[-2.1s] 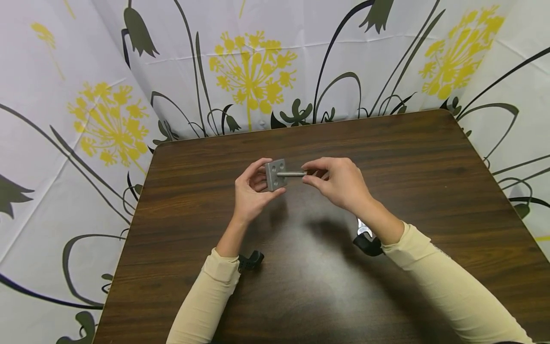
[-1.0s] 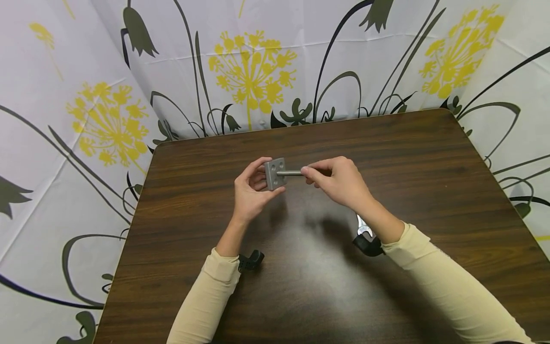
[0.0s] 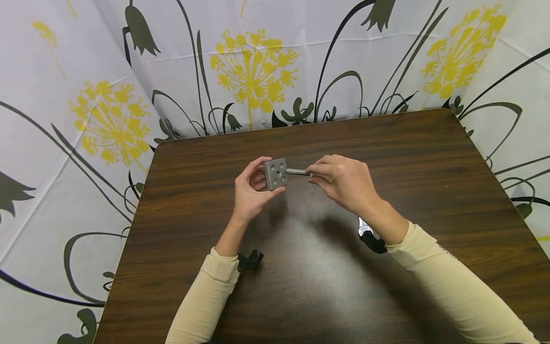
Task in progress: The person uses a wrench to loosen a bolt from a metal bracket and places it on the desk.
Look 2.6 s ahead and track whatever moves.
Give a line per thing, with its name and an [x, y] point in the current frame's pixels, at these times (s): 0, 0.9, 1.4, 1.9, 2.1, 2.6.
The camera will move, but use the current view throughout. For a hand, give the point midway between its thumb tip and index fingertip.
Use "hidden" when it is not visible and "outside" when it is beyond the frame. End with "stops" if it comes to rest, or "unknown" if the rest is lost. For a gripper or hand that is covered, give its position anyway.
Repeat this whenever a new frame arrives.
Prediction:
square metal bracket with holes: [276, 174] [286, 193] [293, 201] stops
steel hex bolt: [299, 172] [326, 179] [327, 196] [324, 200] stops
left hand: [267, 175] [275, 195] [281, 201] stops
right hand: [296, 175] [316, 191] [317, 206] [315, 211] stops

